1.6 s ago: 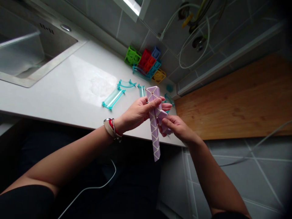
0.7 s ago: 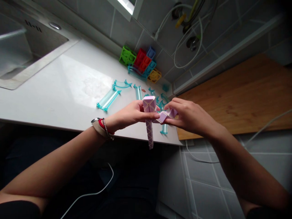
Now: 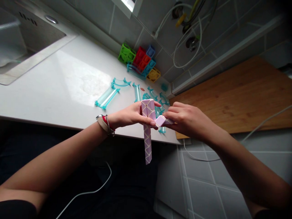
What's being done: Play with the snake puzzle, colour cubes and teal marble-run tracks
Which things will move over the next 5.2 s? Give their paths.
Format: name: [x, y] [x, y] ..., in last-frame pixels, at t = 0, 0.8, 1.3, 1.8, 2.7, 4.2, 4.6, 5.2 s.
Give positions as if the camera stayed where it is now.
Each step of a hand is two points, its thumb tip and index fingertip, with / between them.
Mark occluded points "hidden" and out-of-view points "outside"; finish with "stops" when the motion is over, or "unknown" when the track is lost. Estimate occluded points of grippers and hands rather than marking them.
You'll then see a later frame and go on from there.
lilac snake puzzle: [149, 116] [153, 106] [158, 124] [156, 112] [158, 113] [156, 114] stops
left hand: [158, 125]/[161, 106] [161, 120]/[160, 96] [162, 132]/[167, 114] [165, 126]/[160, 110] [165, 125]/[161, 115] [168, 122]/[166, 123] [167, 122]/[160, 123] [167, 119]/[168, 117]
right hand: [162, 124]/[167, 122] [168, 108]/[166, 109] [172, 127]/[162, 120] [163, 110]/[163, 110] [161, 117]/[167, 113] [172, 112]/[170, 112] [164, 116]/[168, 113] [170, 115]/[170, 110]

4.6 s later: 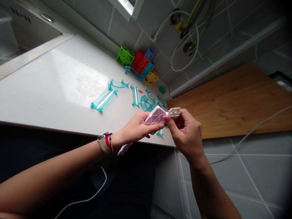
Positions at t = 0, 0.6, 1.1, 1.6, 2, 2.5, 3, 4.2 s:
lilac snake puzzle: [155, 118] [155, 119] [153, 120] [157, 123] [155, 125] [153, 122] [153, 135] [142, 116]
left hand: [166, 126]/[159, 127] [166, 123]/[166, 121] [165, 123]/[163, 123] [167, 134]/[165, 129] [168, 135]/[164, 138] [166, 126]/[159, 129] [167, 142]/[162, 145] [142, 96]/[142, 99]
right hand: [163, 120]/[167, 116] [169, 119]/[169, 114] [167, 120]/[167, 114] [171, 114]/[167, 117] [176, 115]/[165, 119] [162, 119]/[172, 119] [176, 136]/[168, 131] [143, 146]/[152, 128]

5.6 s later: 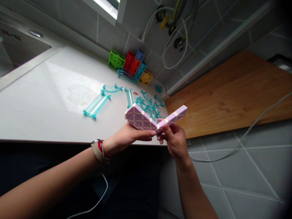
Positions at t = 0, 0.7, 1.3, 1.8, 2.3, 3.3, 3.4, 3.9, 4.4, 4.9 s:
lilac snake puzzle: [145, 120] [143, 120] [144, 120] [143, 120] [147, 120] [148, 121] [149, 126] [146, 121] [146, 119] [143, 116]
left hand: [158, 133]/[157, 127] [157, 132]/[152, 128] [155, 136]/[152, 129] [154, 131]/[151, 123] [154, 135]/[152, 120] [154, 136]/[153, 123] [154, 140]/[156, 129] [154, 136]/[152, 125] [155, 133]/[150, 121] [152, 130]/[147, 118]
right hand: [164, 125]/[159, 123] [156, 126]/[157, 130] [155, 126]/[158, 136] [152, 128]/[153, 132] [156, 120]/[156, 122] [158, 123]/[159, 127] [159, 127]/[160, 130] [157, 121]/[169, 135] [157, 119]/[163, 137] [155, 121]/[157, 140]

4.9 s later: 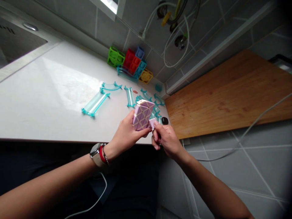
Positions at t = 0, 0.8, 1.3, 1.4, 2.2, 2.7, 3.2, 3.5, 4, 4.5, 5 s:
lilac snake puzzle: [143, 116] [145, 116] [142, 114] [142, 114] [146, 116] [147, 120] [147, 126] [148, 126] [144, 120] [141, 115] [124, 110]
left hand: [152, 130]/[146, 117] [155, 131]/[149, 117] [148, 125]/[140, 117] [147, 124]/[139, 116] [155, 134]/[151, 117] [153, 139]/[155, 123] [152, 140]/[155, 126] [153, 141]/[154, 127] [154, 128]/[151, 119] [125, 100]/[145, 101] [97, 85]/[133, 89]
right hand: [155, 121]/[157, 140] [156, 127]/[154, 125] [151, 122]/[151, 129] [151, 122]/[150, 130] [156, 129]/[157, 127] [160, 125]/[157, 128] [159, 135]/[159, 137] [159, 130]/[164, 142] [165, 118]/[164, 133] [151, 124]/[151, 114] [142, 124]/[139, 125]

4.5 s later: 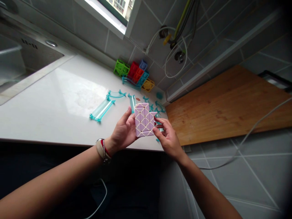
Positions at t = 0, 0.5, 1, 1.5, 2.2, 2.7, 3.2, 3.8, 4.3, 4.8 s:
lilac snake puzzle: [145, 120] [130, 116] [127, 107] [85, 70] [88, 70] stops
left hand: [131, 107]/[148, 109] [109, 94]/[138, 98] [119, 98]/[129, 89] [93, 65]/[87, 60] [76, 71]/[71, 65] [100, 119]/[93, 109] [110, 119]/[99, 102] [130, 96]/[129, 88] [134, 70]/[134, 65] [136, 71]/[135, 67]
right hand: [154, 129]/[154, 120] [145, 129]/[141, 130] [143, 132]/[140, 135] [145, 134]/[142, 139] [145, 133]/[143, 138] [141, 139]/[138, 142] [149, 150]/[146, 151] [150, 149]/[149, 153] [149, 148]/[149, 152] [147, 146]/[148, 151]

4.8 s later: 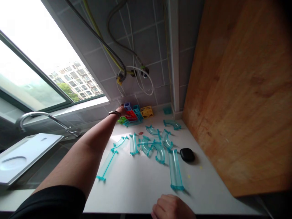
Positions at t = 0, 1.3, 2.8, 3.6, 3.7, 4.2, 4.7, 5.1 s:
red cube block topped with a purple cube: [130, 113] [124, 101] [118, 184] [112, 177] stops
teal cube: [136, 108] [130, 94] [150, 162] [154, 160] [153, 161] outside [78, 194] [78, 194]
teal cube: [138, 113] [133, 99] [148, 177] [148, 182] [148, 183] outside outside outside
teal cube: [140, 118] [136, 104] [151, 188] [151, 196] [151, 197] outside outside outside
left hand: [130, 112]/[129, 109] [125, 104]/[122, 100] [119, 180]/[125, 169] [112, 201]/[85, 193] outside outside [84, 203]/[64, 190] outside
right hand: [153, 208]/[158, 218] [156, 211]/[158, 218] [151, 168]/[147, 172] [153, 171]/[151, 165] [153, 174]/[150, 170] outside outside/[167, 215] outside

